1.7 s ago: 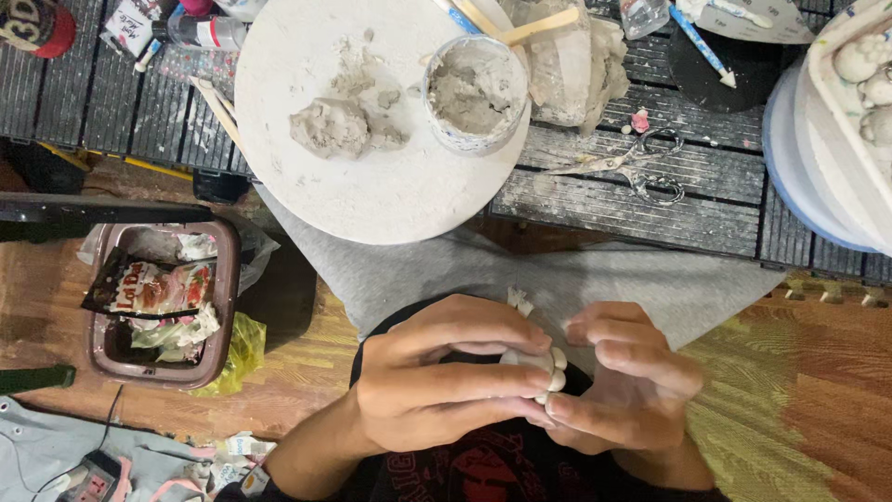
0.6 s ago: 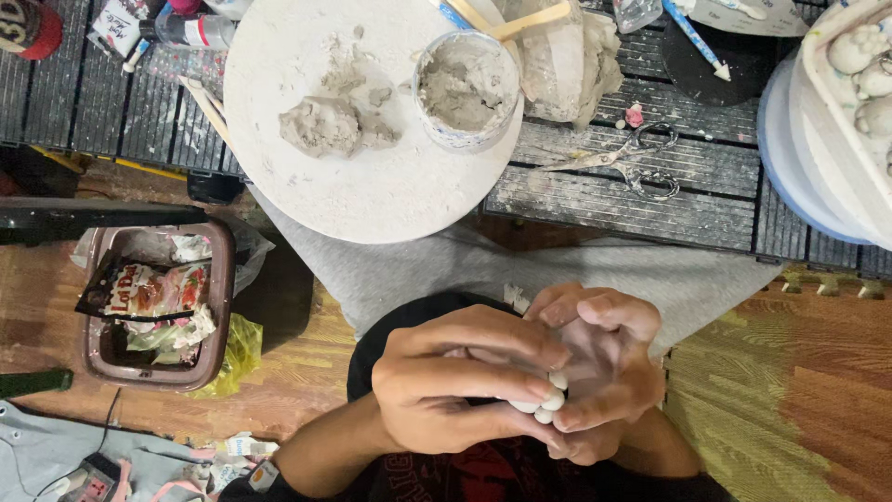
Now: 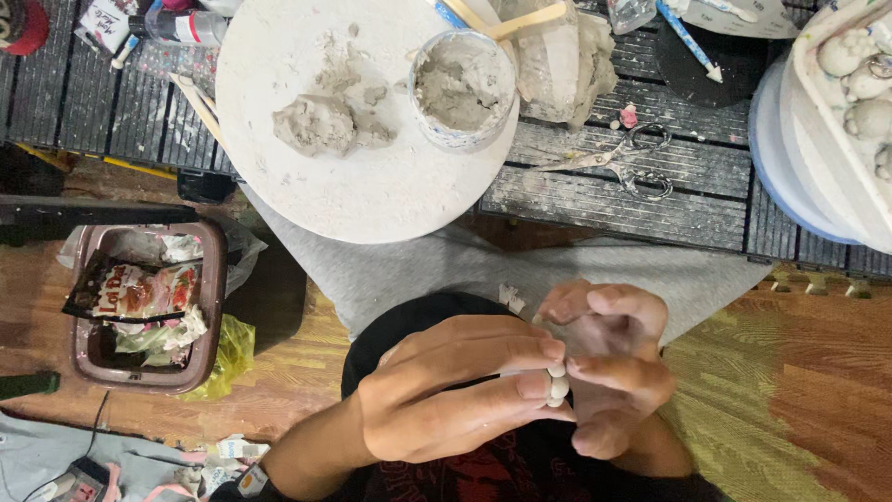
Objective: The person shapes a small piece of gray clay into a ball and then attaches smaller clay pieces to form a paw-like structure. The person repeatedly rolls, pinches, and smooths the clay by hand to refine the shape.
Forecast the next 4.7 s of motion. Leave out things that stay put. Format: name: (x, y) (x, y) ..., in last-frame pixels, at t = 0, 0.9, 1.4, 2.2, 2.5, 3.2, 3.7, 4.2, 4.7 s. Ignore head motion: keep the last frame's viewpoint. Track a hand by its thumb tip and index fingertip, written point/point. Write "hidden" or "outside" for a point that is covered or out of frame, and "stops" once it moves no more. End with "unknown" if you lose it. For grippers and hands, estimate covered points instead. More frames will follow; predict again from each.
gray clay paw figure: (552, 382) (527, 363) (527, 359) (521, 368) (526, 374) (523, 376) (530, 387) (530, 392) (523, 378)
left hand: (554, 415)/(540, 376) (527, 404)/(528, 362) (537, 379)/(528, 356) (538, 396)/(478, 357) (535, 402)/(479, 367) (538, 394)/(452, 399) (519, 424)/(473, 357) (536, 433)/(484, 394) (494, 407)/(431, 311)
right hand: (582, 443)/(569, 363) (538, 477)/(548, 383) (565, 376)/(567, 329) (581, 385)/(553, 336) (565, 413)/(557, 360) (522, 411)/(553, 349) (533, 423)/(553, 363) (531, 435)/(549, 381) (521, 434)/(551, 360)

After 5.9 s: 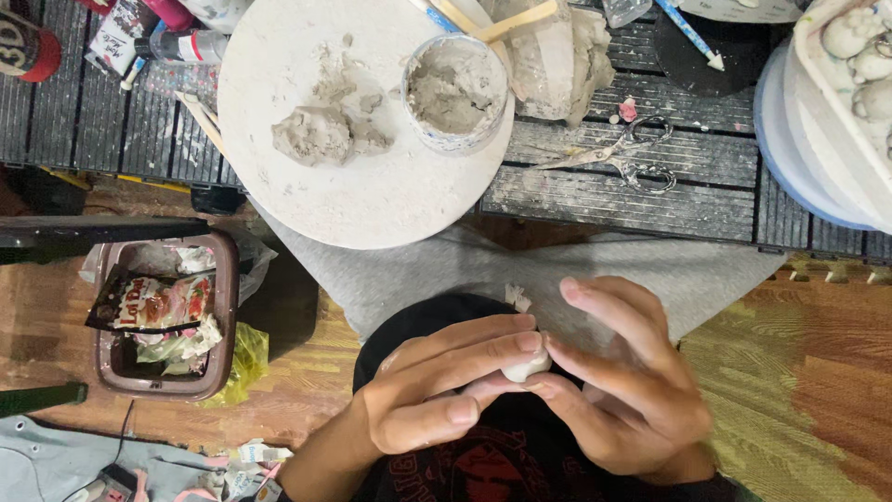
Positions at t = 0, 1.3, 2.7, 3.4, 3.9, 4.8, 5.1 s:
gray clay paw figure: (528, 363) (528, 375) (517, 347) (516, 316) (501, 313) (427, 290) (432, 298)
left hand: (519, 396)/(476, 387) (526, 384)/(420, 462) (507, 381)/(506, 331) (507, 349)/(509, 282) (499, 345)/(499, 289) (444, 325)/(413, 271) (444, 330)/(422, 268)
right hand: (530, 385)/(552, 341) (531, 403)/(549, 386) (519, 371)/(524, 344) (532, 371)/(530, 286) (526, 372)/(527, 270) (394, 152)/(397, 121) (388, 145)/(396, 116)

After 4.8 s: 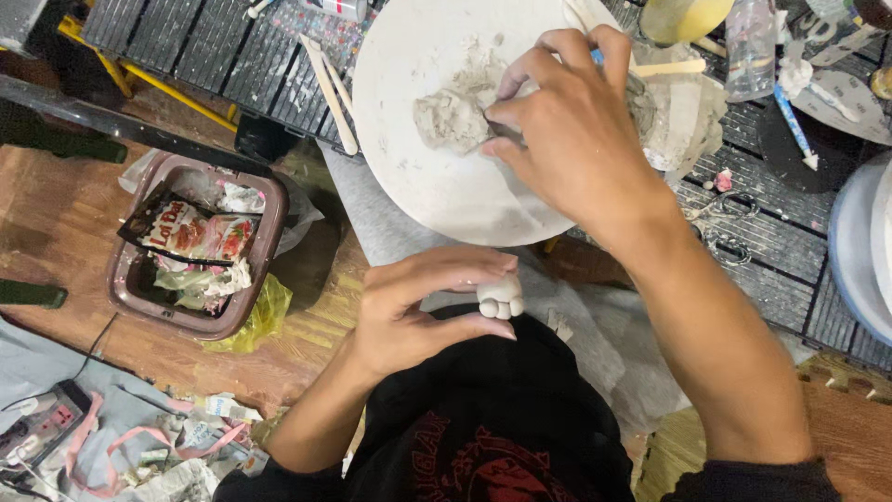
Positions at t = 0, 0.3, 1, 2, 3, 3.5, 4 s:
gray clay paw figure: (500, 296) (503, 305) (494, 266) (495, 225) (527, 240) (519, 234) (524, 257)
tiny bit of gray clay: hidden hidden hidden (500, 143) (584, 237) (591, 224) (597, 249)
left hand: (504, 333)/(496, 274) (505, 339)/(504, 273) (500, 294)/(504, 248) (502, 249)/(507, 206) (529, 263)/(541, 223) (522, 258)/(532, 212) (517, 292)/(535, 239)
right hand: (487, 154)/(499, 126) (483, 145)/(499, 121) (498, 147)/(513, 123) (507, 154)/(516, 132) (581, 244)/(596, 226) (592, 229)/(600, 205) (579, 258)/(608, 250)

